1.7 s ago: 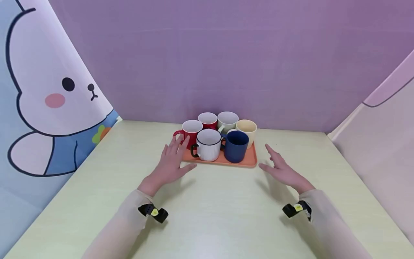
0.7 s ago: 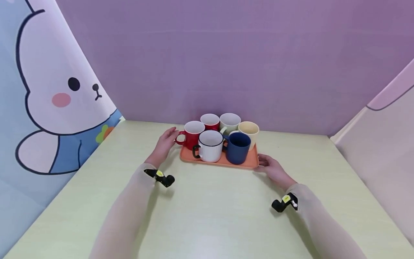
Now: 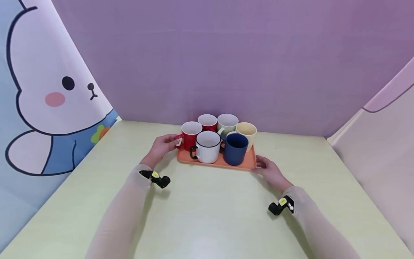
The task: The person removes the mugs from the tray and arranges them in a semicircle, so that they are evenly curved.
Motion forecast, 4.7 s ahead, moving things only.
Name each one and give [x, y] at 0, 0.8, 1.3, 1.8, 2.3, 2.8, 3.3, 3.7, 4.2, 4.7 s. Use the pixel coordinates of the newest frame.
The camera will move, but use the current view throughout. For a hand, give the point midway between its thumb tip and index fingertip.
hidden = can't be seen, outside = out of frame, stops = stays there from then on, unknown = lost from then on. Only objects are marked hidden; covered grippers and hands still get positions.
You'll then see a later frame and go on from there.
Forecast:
red mug with white interior: [191, 135] [189, 134] [180, 130] [178, 134] [173, 143] [171, 155] [178, 166] [182, 168] [186, 170] [186, 170]
left hand: [177, 139] [178, 139] [168, 137] [164, 141] [158, 151] [156, 164] [165, 176] [174, 184] [183, 187] [179, 183]

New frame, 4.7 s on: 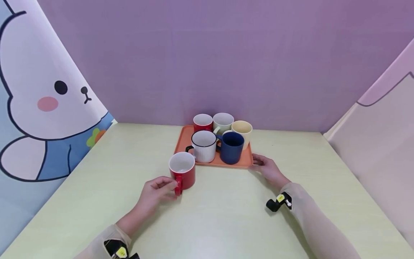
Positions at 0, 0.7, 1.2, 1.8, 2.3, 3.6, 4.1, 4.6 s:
white mug with black rim and handle: [204, 147] [204, 147] [204, 147] [204, 147] [204, 147] [197, 140] [181, 133] [163, 135]
left hand: [175, 183] [158, 149] [169, 137] [185, 140] [190, 149] [184, 142] [169, 137] [153, 141]

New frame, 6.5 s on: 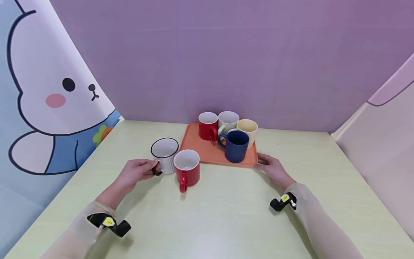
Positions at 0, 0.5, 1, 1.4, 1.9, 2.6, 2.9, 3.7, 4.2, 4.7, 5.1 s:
left hand: [157, 164] [157, 164] [152, 161] [148, 152] [158, 140] [182, 128] [191, 126] [218, 128] [226, 130] [230, 134] [228, 136]

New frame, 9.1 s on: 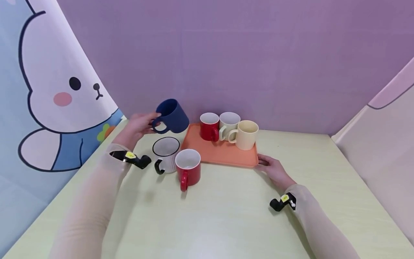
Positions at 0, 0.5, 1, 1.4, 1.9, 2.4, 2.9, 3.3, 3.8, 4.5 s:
dark blue mug: [173, 116] [161, 121] [147, 133] [141, 143] [142, 152] [144, 159] stops
left hand: [159, 115] [145, 120] [132, 130] [126, 141] [127, 151] [128, 157] [129, 160] [128, 163] [128, 161] [121, 141]

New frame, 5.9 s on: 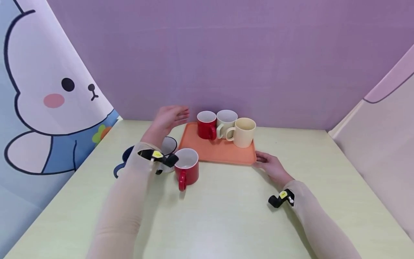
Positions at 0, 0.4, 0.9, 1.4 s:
left hand: [186, 107] [201, 113] [208, 122] [213, 125]

